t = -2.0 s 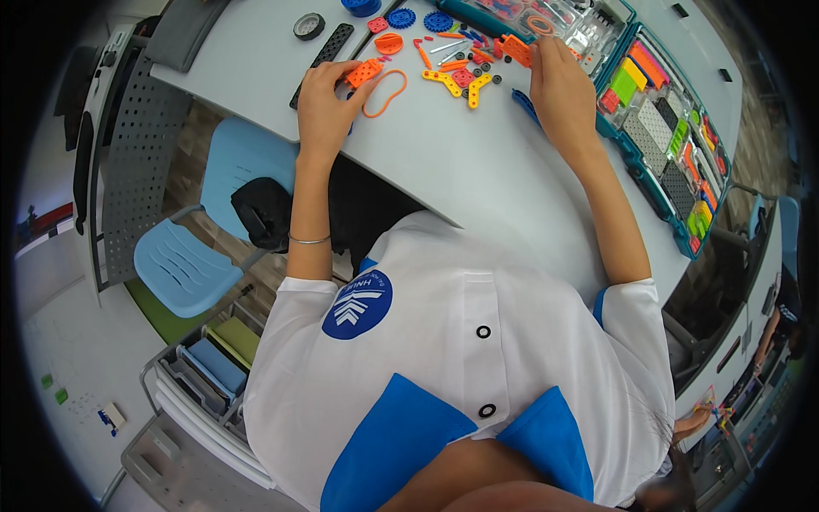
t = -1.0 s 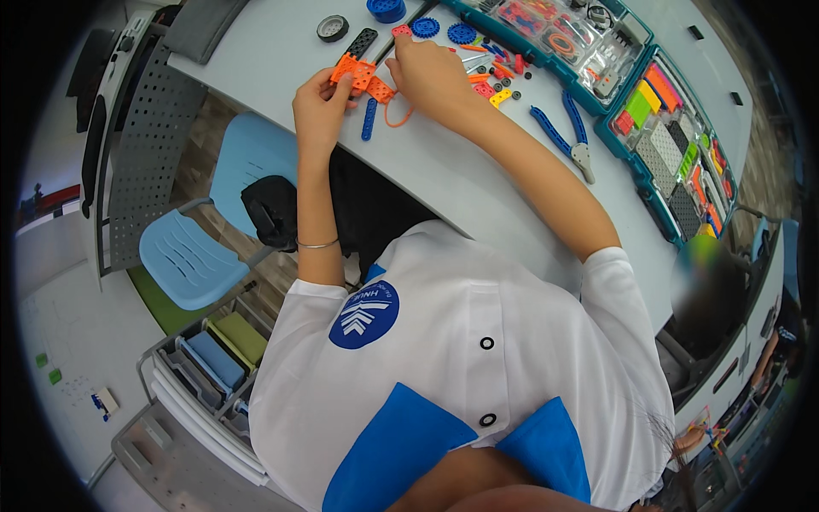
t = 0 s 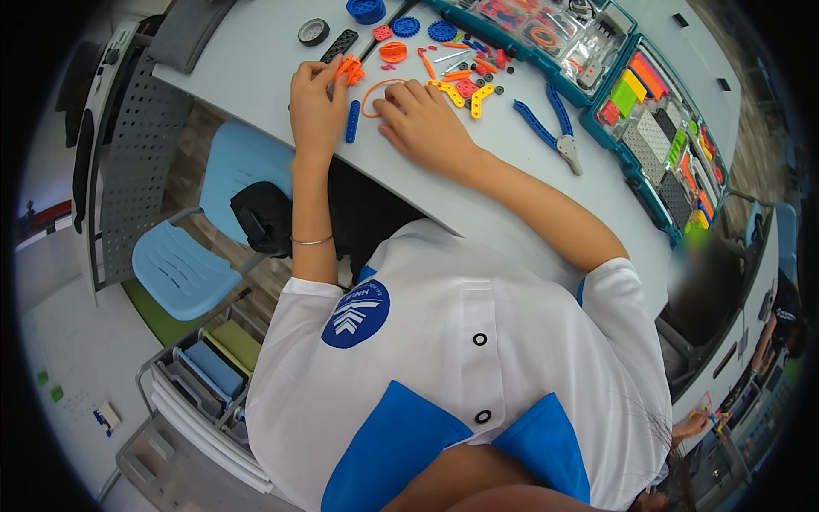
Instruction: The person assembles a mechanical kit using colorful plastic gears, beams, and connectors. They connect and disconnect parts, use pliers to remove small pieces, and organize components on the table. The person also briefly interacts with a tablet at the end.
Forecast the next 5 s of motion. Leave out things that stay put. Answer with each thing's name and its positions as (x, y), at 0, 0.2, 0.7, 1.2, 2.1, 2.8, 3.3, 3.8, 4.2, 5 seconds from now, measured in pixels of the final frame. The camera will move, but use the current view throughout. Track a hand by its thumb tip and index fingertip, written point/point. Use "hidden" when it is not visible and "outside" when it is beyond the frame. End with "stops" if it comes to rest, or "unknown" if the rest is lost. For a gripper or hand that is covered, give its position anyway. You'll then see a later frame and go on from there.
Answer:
blue-handled pliers: (557, 131) (557, 131) (557, 131) (557, 131) (557, 131) (557, 131) (557, 131) (571, 111) (555, 130) (618, 73)
short blue beam: (352, 122) (352, 122) (352, 122) (389, 93) (358, 117) stops
orange rubber band: (383, 97) (402, 107) (417, 117) stops
red square plate: (500, 58) (500, 58) (500, 61) (510, 77) (506, 124) (489, 150) (462, 128) (461, 123) (483, 130) (464, 123)
thin metal axle: hidden hidden hidden (497, 71) (493, 118) (475, 142) (444, 127) hidden hidden (480, 116)
left hand: (345, 74)/(341, 56) (356, 76)/(348, 55) (341, 104)/(328, 92) (391, 96)/(382, 83) (357, 120)/(349, 108) (477, 148)/(482, 139) (461, 133)/(455, 118) (467, 138)/(467, 106) (488, 146)/(482, 112) (478, 141)/(469, 110)
right hand: (382, 127)/(381, 109) (406, 144)/(402, 127) (508, 67)/(500, 48) (512, 87)/(513, 66) (509, 140)/(511, 114) (493, 162)/(492, 136) (505, 146)/(526, 113) (557, 140)/(568, 84) (531, 159)/(559, 100) (633, 80)/(627, 56)

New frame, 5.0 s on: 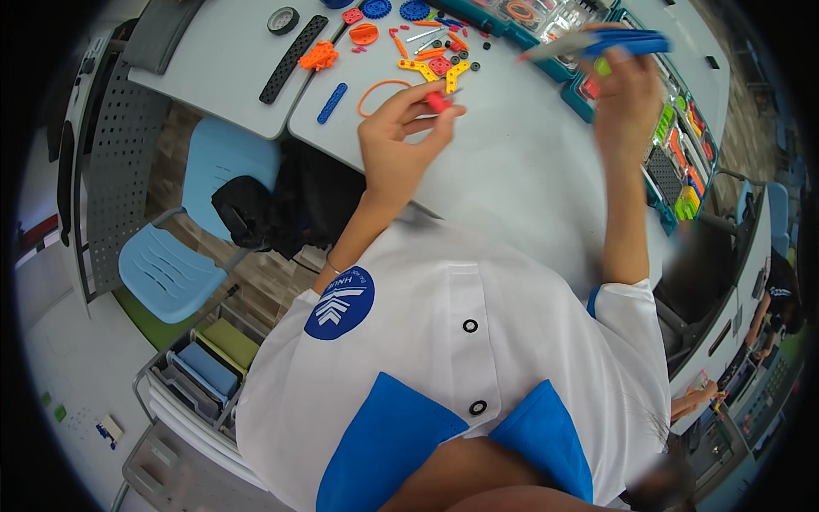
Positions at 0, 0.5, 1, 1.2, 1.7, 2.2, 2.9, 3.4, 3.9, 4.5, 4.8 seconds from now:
blue-handled pliers: (599, 45) (512, 13) (511, 20) (515, 17) (509, 23) (536, 15) (495, 55) (487, 52) (508, 87) (485, 65) (482, 63)
red square plate: (438, 101) (404, 89) (414, 100) (415, 100) (439, 83) (445, 63) (460, 63) (456, 71) (351, 48) (329, 80) (323, 87)
thin metal axle: (454, 93) (416, 82) hidden hidden hidden hidden hidden hidden hidden hidden hidden
left hand: (452, 119)/(443, 88) (417, 94)/(414, 77) (431, 99)/(440, 84) (430, 105)/(439, 85) (469, 79)/(464, 71) (454, 72)/(457, 40) (458, 70)/(464, 45) (452, 78)/(456, 52) (342, 45)/(350, 39) (324, 77)/(318, 74) (314, 90)/(306, 83)
right hand: (616, 52)/(609, 28) (495, 31)/outside (497, 39)/outside (502, 36)/outside (512, 30)/(523, 14) (530, 16)/outside (473, 75)/(471, 54) (463, 76)/(465, 50) (479, 106)/(488, 70) (498, 75)/(490, 49) (492, 71)/(491, 51)

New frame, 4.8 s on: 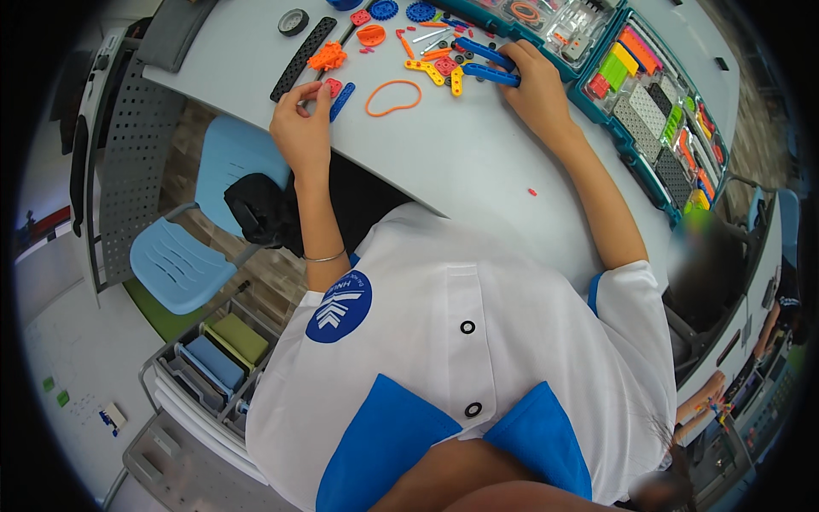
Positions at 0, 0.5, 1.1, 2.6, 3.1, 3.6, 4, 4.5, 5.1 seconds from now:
blue-handled pliers: (490, 64) (514, 58) (523, 78) (526, 64) (510, 95) (523, 73) (516, 80) (504, 100) (521, 78)
red square plate: (445, 67) (448, 67) (445, 65) (450, 67) (425, 86) (435, 81) (415, 79) (435, 88) (360, 85)
left hand: (324, 89)/(317, 83) (452, 76)/(443, 59) (453, 69)/(450, 51) (447, 71)/(454, 56) (449, 73)/(462, 80) (450, 79)/(447, 64) (412, 80)/(436, 52) (430, 93)/(462, 63) (425, 80)/(444, 63)
right hand: (500, 71)/(499, 52) (493, 68)/(511, 36) (478, 95)/(510, 49) (517, 58)/(497, 51) (470, 99)/(478, 67) (487, 83)/(503, 50) (492, 92)/(511, 55) (465, 109)/(501, 79) (520, 58)/(520, 73)

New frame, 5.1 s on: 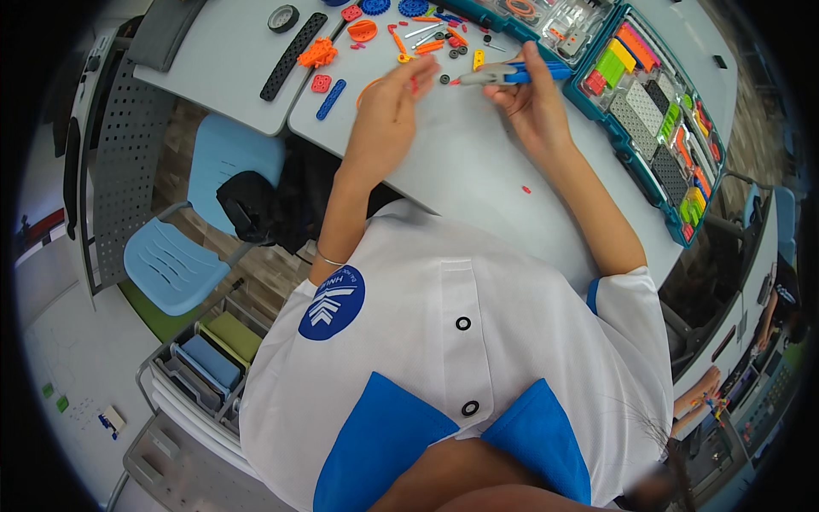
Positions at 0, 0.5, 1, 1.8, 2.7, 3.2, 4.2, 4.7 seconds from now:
blue-handled pliers: (514, 74) (514, 71) (519, 71) (534, 65) (519, 77) (510, 86) (522, 70) (521, 72)
red square plate: (349, 82) (301, 85) (314, 86) stops
yellow angled beam: (404, 58) (404, 58) (404, 58) (431, 64) (444, 52) (440, 53) (471, 65) (461, 104)
left hand: (417, 76)/(436, 59) (293, 81)/(292, 86) (319, 69)/(315, 62) (435, 66)/(448, 48) (431, 63)/(430, 52) (440, 69)/(431, 66) (466, 78)/(452, 61) (452, 106)/(462, 91)
right hand: (514, 53)/(514, 68) (477, 79)/(511, 53) (494, 71)/(522, 46) (527, 53)/(528, 44) (492, 80)/(519, 48) (479, 93)/(506, 60) (531, 47)/(507, 55) (532, 52)/(509, 56)

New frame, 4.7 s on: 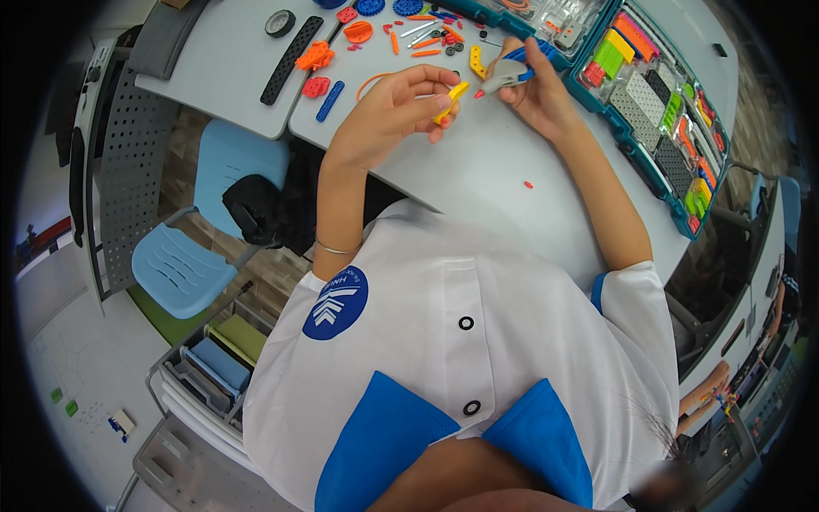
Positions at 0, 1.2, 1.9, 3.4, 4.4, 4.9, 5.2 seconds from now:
blue-handled pliers: (518, 67) (522, 60) (502, 89) (516, 67) (514, 78) stops
yellow angled beam: (452, 100) (409, 67) (422, 77) (420, 70) (298, 103) stops
left hand: (449, 104)/(459, 87) (406, 69)/(407, 43) (426, 78)/(424, 53) (422, 72)/(426, 54) (295, 102)/(280, 95) (302, 87)/(292, 70) (435, 86)/(428, 55)
right hand: (528, 45)/(505, 51) (484, 74)/(511, 34) (459, 102)/(498, 70) (496, 55)/(517, 66) (482, 76)/(494, 55) stops

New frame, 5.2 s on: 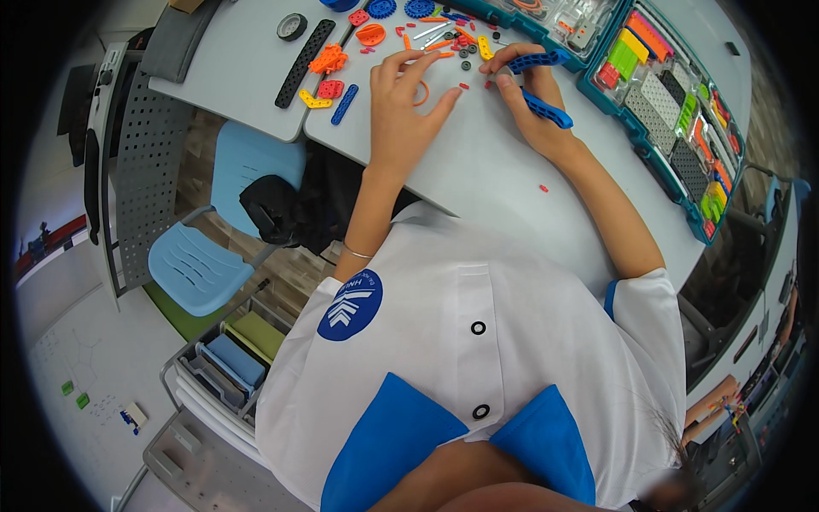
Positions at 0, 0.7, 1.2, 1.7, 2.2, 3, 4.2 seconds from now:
blue-handled pliers: (530, 83) (495, 79) (486, 98) (491, 89) (486, 94) (495, 74) (447, 53)
yellow angled beam: (485, 49) (485, 49) (473, 52) (473, 53) (458, 65) (454, 74) (454, 74)
left hand: (449, 88)/(442, 57) (453, 81)/(444, 53) (441, 86)/(449, 66) (445, 84)/(449, 72) (414, 62)/(411, 41) (436, 42)/(432, 22) (408, 71)/(405, 54)
right hand: (500, 77)/(502, 59) (508, 73)/(502, 48) (490, 89)/(482, 69) (495, 79)/(485, 52) (487, 85)/(473, 56) (497, 66)/(494, 37) (447, 52)/(451, 23)

